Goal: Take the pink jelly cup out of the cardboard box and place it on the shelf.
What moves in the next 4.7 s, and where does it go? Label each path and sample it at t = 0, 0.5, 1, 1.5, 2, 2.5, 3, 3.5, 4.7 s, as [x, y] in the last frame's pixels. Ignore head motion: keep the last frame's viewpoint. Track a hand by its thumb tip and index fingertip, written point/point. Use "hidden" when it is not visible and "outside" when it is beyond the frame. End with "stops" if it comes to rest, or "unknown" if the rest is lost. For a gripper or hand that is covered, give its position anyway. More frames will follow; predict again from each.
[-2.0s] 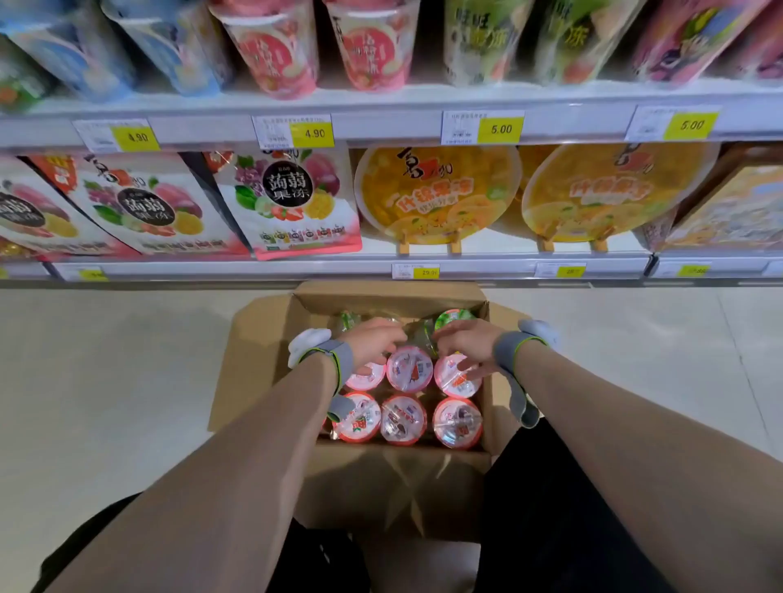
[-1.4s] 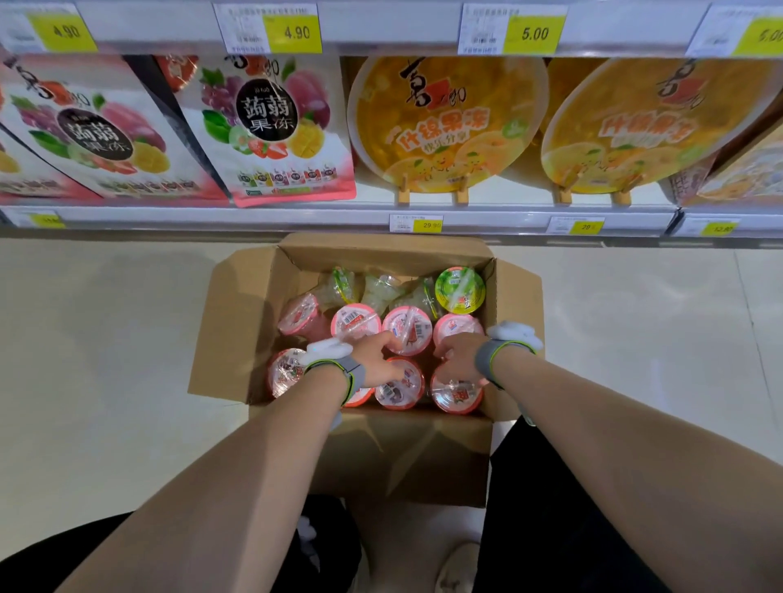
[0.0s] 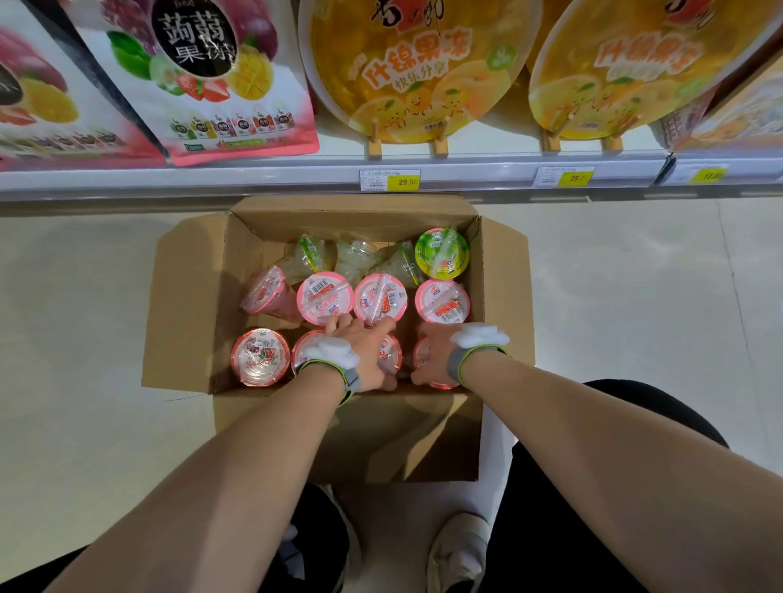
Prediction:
clear jelly cup with red-rimmed lid: [385, 355] [365, 329] [370, 235] [335, 101] outside hidden hidden hidden hidden
clear jelly cup with red-rimmed lid: [432, 361] [441, 325] [455, 223] [452, 89] outside hidden hidden hidden hidden
left hand: [388, 376]/[389, 326] [391, 356]/[376, 306] [406, 269]/[376, 207] [394, 120]/[349, 42] unknown
right hand: [411, 374]/[428, 337] [403, 331]/[429, 283] [416, 239]/[455, 182] [416, 72]/[438, 0] unknown

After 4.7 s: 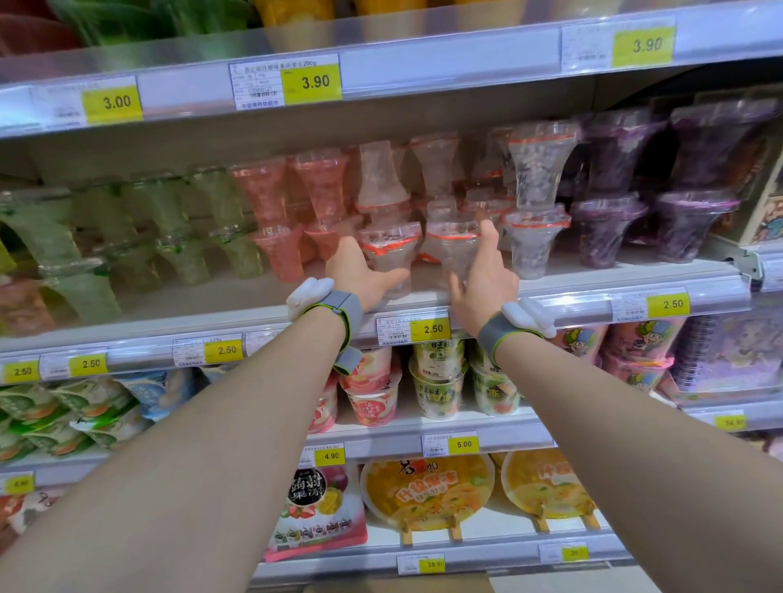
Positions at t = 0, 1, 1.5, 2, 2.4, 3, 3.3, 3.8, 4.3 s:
left hand: [407, 269]/[363, 263] [412, 266]/[368, 267] [404, 279]/[342, 249] [394, 326]/[370, 306] [383, 398]/[378, 400] [391, 550]/[376, 549] outside outside outside
right hand: [455, 271]/[483, 220] [462, 272]/[490, 218] [457, 273]/[496, 218] [446, 329]/[467, 270] [442, 397]/[455, 361] [439, 554]/[444, 536] outside outside outside

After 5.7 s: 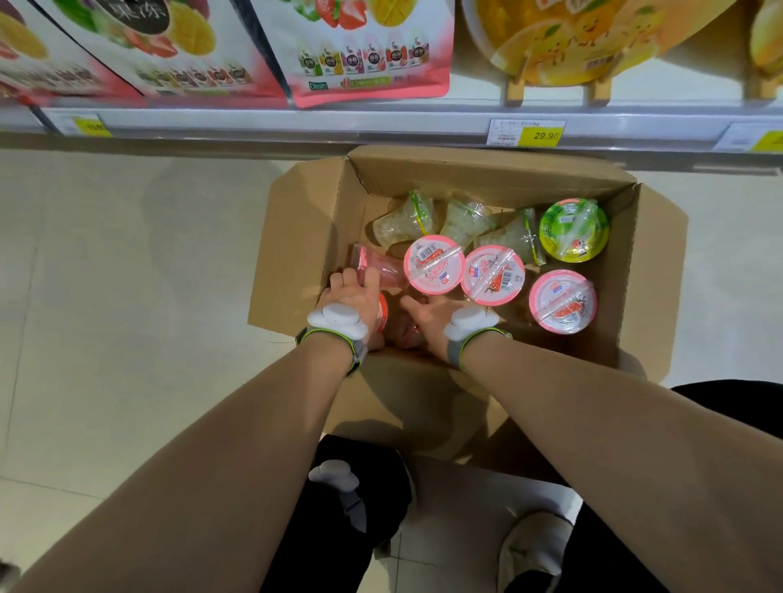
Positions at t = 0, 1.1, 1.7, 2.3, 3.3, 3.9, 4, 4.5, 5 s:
clear jelly cup with red-rimmed lid: [373, 313] [586, 58] hidden hidden hidden hidden hidden hidden hidden
clear jelly cup with red-rimmed lid: [407, 328] [608, 94] hidden hidden hidden hidden hidden hidden hidden
left hand: [368, 314]/[366, 279] [502, 156]/[488, 68] unknown
right hand: [424, 328]/[402, 302] [582, 162]/[603, 52] unknown

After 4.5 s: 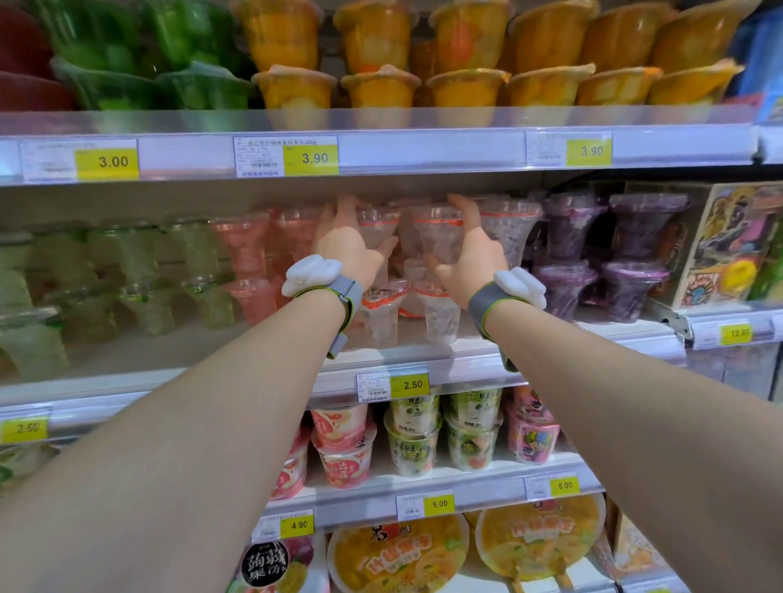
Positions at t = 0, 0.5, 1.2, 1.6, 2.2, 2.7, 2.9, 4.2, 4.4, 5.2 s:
left hand: [386, 237]/[353, 200] [364, 272]/[342, 244] [376, 282]/[352, 257] [384, 279]/[351, 264] [384, 277]/[353, 274] [394, 283]/[362, 297] [399, 281]/[358, 293] [387, 328]/[342, 312] [387, 328]/[345, 313] [390, 337]/[345, 316]
right hand: [433, 256]/[458, 194] [436, 270]/[469, 195] [436, 272]/[474, 197] [439, 272]/[476, 197] [441, 272]/[482, 196] [440, 282]/[465, 206] [444, 286]/[466, 220] [429, 348]/[428, 350] [429, 349]/[429, 349] [415, 352]/[421, 356]

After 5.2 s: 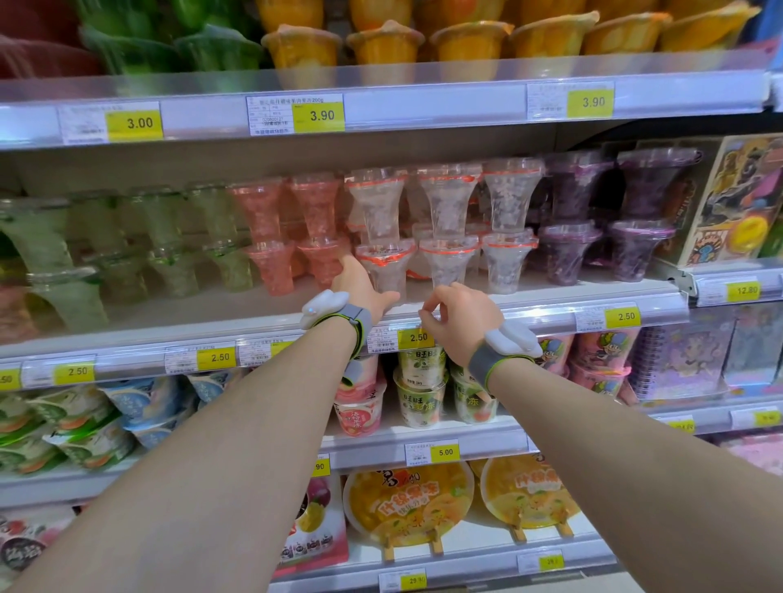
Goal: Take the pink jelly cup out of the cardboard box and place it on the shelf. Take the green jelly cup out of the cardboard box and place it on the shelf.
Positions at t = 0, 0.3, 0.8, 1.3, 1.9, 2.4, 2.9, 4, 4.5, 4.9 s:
pink jelly cup: hidden hidden outside outside outside outside outside outside [237, 532] [190, 424]
pink jelly cup: hidden hidden hidden outside outside outside outside outside [326, 472] [293, 386]
left hand: [396, 294]/[355, 275] [376, 290]/[338, 268] [307, 352]/[300, 370] [302, 474]/[294, 489] outside outside outside outside/[337, 578] [267, 535]/[252, 458] [221, 433]/[219, 360]
right hand: [420, 307]/[426, 311] [397, 329]/[421, 341] [337, 381]/[366, 395] [331, 469]/[353, 474] outside outside outside outside/[404, 590] [311, 499]/[326, 445] [270, 386]/[289, 345]

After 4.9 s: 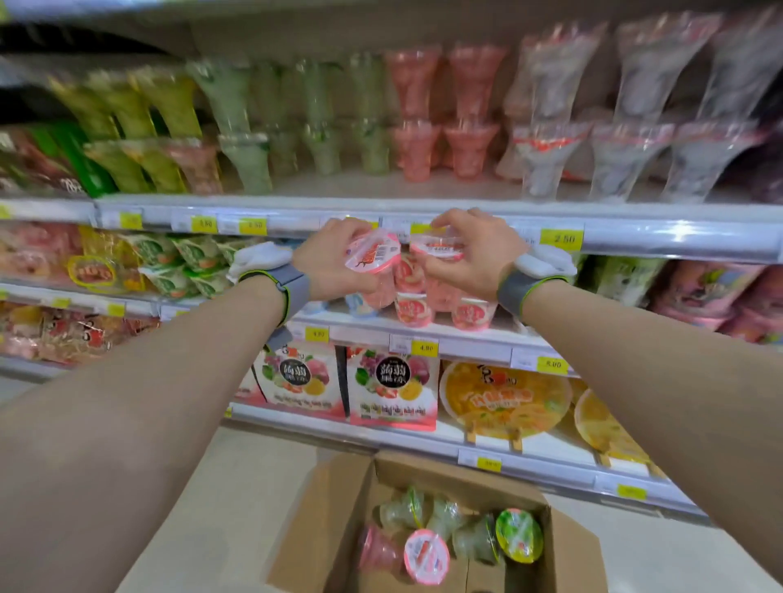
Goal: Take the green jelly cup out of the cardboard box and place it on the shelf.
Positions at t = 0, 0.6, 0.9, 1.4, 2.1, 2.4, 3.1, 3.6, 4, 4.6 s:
pink jelly cup: [373, 263] [389, 148] [398, 150] [405, 167] [398, 162] [397, 162] [408, 163] stops
pink jelly cup: [439, 262] [452, 140] [453, 143] [454, 165] [461, 161] [460, 160] [468, 163] stops
left hand: [380, 286]/[369, 232] [403, 165]/[386, 115] [405, 174]/[392, 113] [390, 159]/[397, 136] [422, 185]/[359, 132] [415, 186]/[349, 143] [420, 186]/[366, 151] [423, 191]/[371, 155] [415, 198]/[373, 148] [410, 307]/[402, 312]
right hand: [417, 259]/[432, 228] [424, 144]/[452, 95] [429, 154]/[464, 110] [442, 158]/[469, 138] [459, 189]/[469, 145] [453, 191]/[475, 121] [471, 180]/[485, 129] [470, 184]/[489, 125] [471, 203]/[485, 147] [447, 303]/[451, 298]

